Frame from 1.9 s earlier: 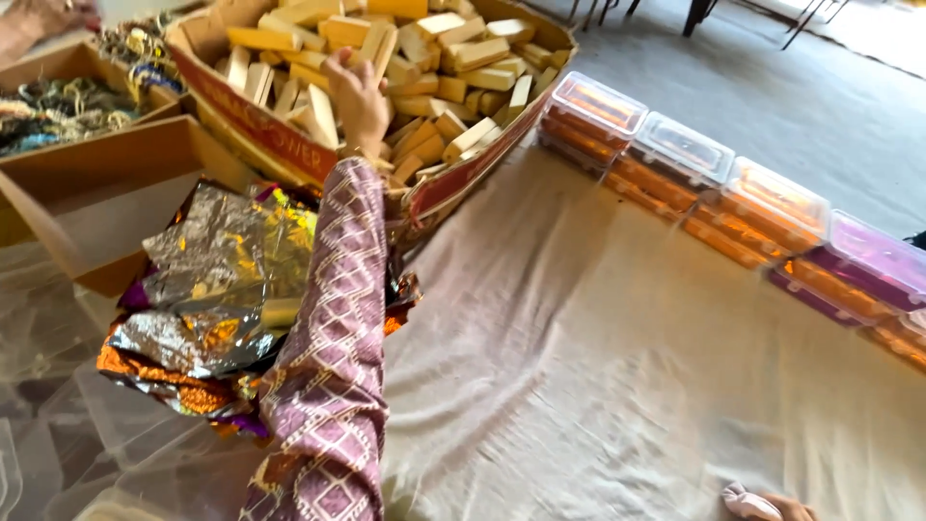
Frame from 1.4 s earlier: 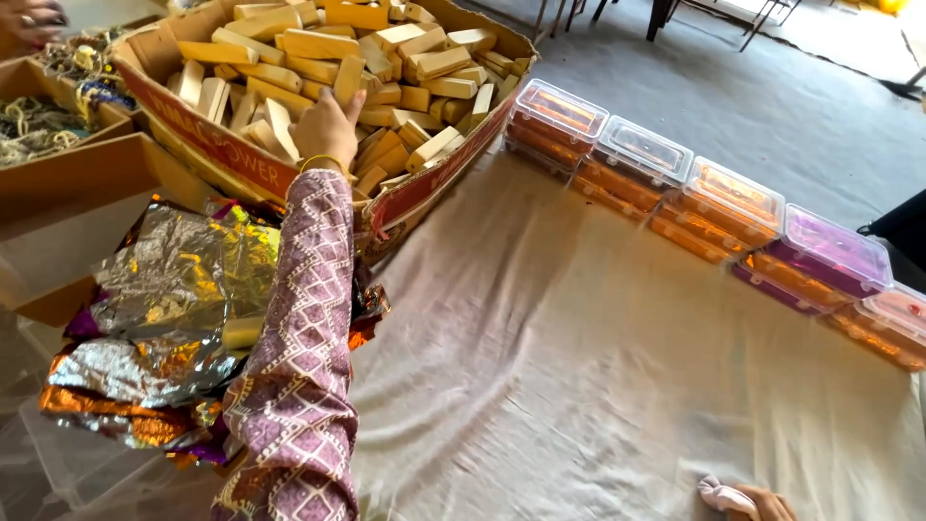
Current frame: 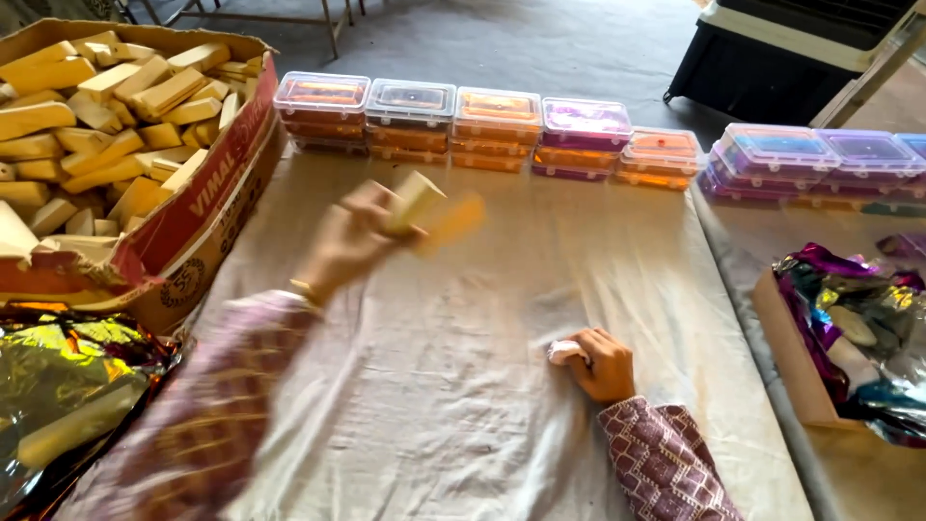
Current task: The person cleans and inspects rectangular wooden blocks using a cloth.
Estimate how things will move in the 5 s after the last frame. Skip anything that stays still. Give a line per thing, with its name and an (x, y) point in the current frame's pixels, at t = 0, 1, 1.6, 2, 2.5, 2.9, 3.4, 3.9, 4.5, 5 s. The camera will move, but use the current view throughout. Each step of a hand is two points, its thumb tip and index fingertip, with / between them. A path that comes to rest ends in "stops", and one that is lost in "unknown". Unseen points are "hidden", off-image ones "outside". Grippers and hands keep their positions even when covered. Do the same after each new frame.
small pale pink cloth: (564, 350) (571, 348) (569, 331) (508, 332) (514, 334) (516, 333) (516, 337) (543, 311) (540, 308) (518, 329)
grooved rectangular wooden block: (411, 204) (532, 312) (524, 310) (530, 309) (530, 311) (532, 309) (534, 311) (525, 314) (526, 306) (536, 306)
plain rectangular wooden block: (451, 224) (496, 274) stops
left hand: (417, 232)/(400, 215) (536, 324)/(522, 298) (509, 335)/(500, 315) (508, 338)/(494, 320) (508, 338)/(494, 324) (509, 337)/(494, 321) (510, 337)/(496, 322) (510, 337)/(495, 321) (511, 324)/(506, 308) (501, 328)/(494, 301)
right hand: (569, 350)/(567, 344) (577, 347)/(573, 341) (580, 333)/(573, 313) (528, 343)/(505, 311) (530, 344)/(508, 314) (524, 345)/(505, 312) (531, 347)/(509, 316) (547, 329)/(543, 297) (548, 325)/(535, 290) (528, 341)/(515, 306)

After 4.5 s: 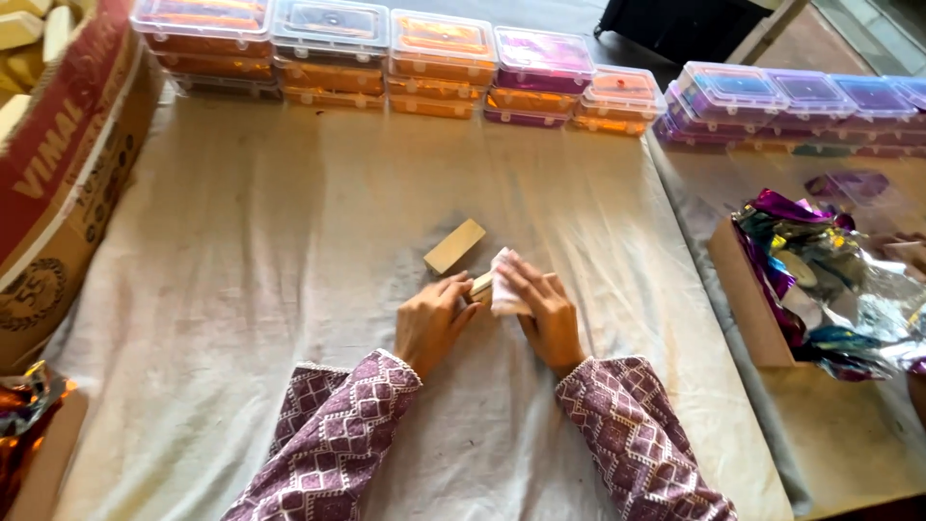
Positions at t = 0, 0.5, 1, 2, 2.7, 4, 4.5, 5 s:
small pale pink cloth: (506, 287) (483, 310) (475, 323) (512, 287) (499, 300) (519, 286) (503, 297) (481, 314)
left hand: (474, 305)/(467, 286) (462, 308)/(454, 280) (466, 308)/(453, 269) stops
right hand: (515, 304)/(501, 268) (493, 322)/(479, 286) (490, 332)/(470, 295) (507, 308)/(496, 271) (503, 316)/(487, 281) (516, 308)/(502, 270) (510, 315)/(494, 276) (493, 325)/(475, 286)

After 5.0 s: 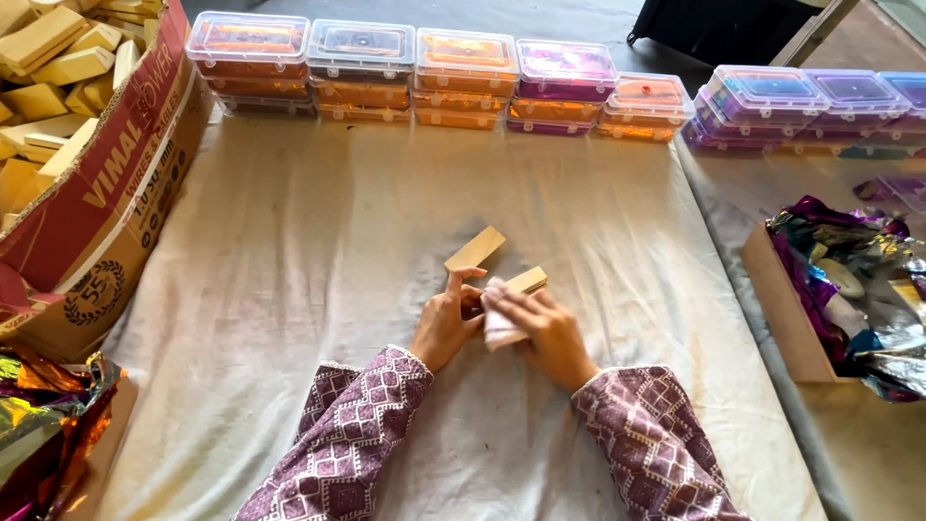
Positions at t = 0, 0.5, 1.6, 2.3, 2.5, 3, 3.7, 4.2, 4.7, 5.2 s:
small pale pink cloth: (501, 317) (496, 322) (530, 303) (537, 304) (511, 324) (507, 329) (525, 317) (503, 338) (515, 326) (512, 324)
left hand: (491, 313)/(478, 270) (491, 313)/(478, 270) (497, 314)/(496, 284) stops
right hand: (514, 328)/(495, 289) (515, 331)/(493, 293) (529, 321)/(522, 286) (527, 321)/(520, 290) (516, 330)/(509, 295) (517, 334)/(505, 302) (515, 329)/(513, 287) (504, 343)/(497, 305) (507, 336)/(501, 295) (517, 333)/(505, 293)

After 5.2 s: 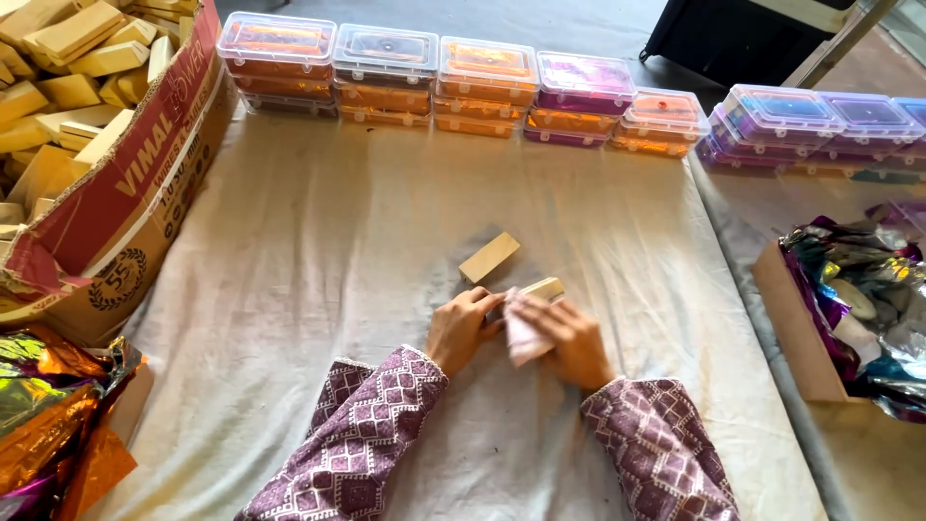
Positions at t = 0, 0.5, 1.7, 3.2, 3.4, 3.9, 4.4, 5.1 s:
small pale pink cloth: (524, 330) (544, 313) (534, 311) (568, 290) (566, 292) (534, 324) (549, 304) (517, 328)
grooved rectangular wooden block: (535, 294) (520, 298) (523, 295) (531, 304) (531, 313) (526, 299) (524, 302) (534, 292)
right hand: (528, 339)/(518, 299) (538, 327)/(530, 290) (532, 326)/(530, 288) (570, 298)/(566, 264) (566, 299)/(563, 265) (533, 331)/(527, 296) (540, 322)/(538, 292) (529, 332)/(511, 301)

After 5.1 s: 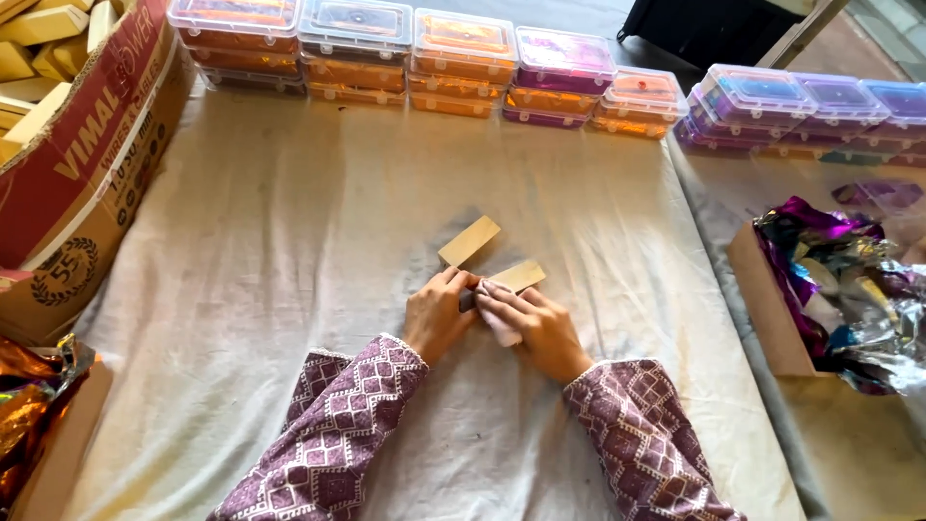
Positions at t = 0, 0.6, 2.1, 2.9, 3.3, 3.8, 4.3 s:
small pale pink cloth: (498, 314) (541, 283) (500, 306) (521, 293) (528, 286) (513, 303) (530, 291)
left hand: (482, 306)/(477, 282) (484, 308)/(478, 283) (484, 306)/(479, 282) (487, 309)/(481, 285) (501, 307)/(479, 282) stops
right hand: (510, 317)/(492, 287) (534, 298)/(522, 267) (512, 315)/(494, 279) (519, 308)/(509, 269) (528, 302)/(519, 260) (514, 317)/(502, 275) (528, 308)/(513, 271)

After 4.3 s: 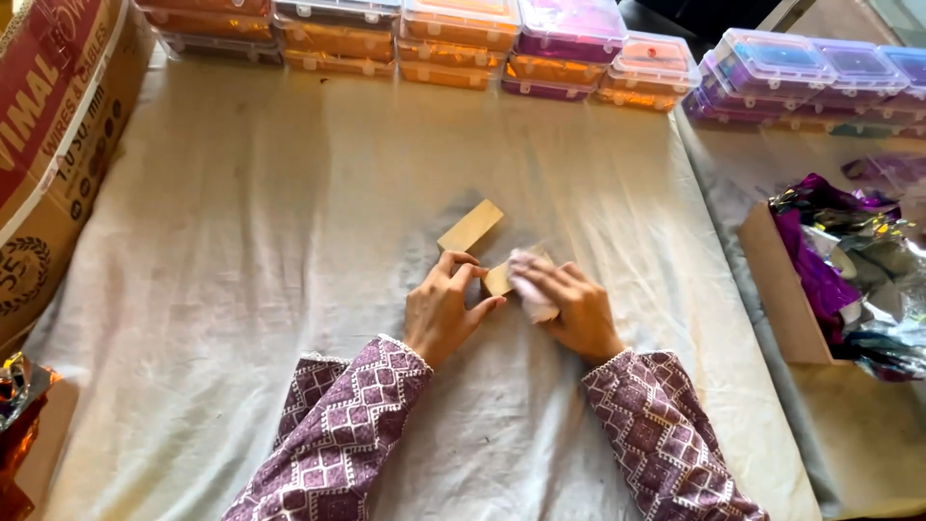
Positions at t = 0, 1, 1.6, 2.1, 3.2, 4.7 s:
small pale pink cloth: (532, 287) (537, 277) (497, 312) (536, 276) (519, 288) (503, 305)
left hand: (498, 299)/(479, 271) (477, 289)/(477, 272) (479, 299)/(477, 259) (473, 279)/(472, 252) (490, 303)/(478, 282) (487, 287)/(465, 254)
right hand: (529, 304)/(514, 265) (540, 286)/(526, 248) (509, 312)/(489, 276) (540, 283)/(528, 244) (527, 303)/(511, 266) (517, 311)/(497, 274)

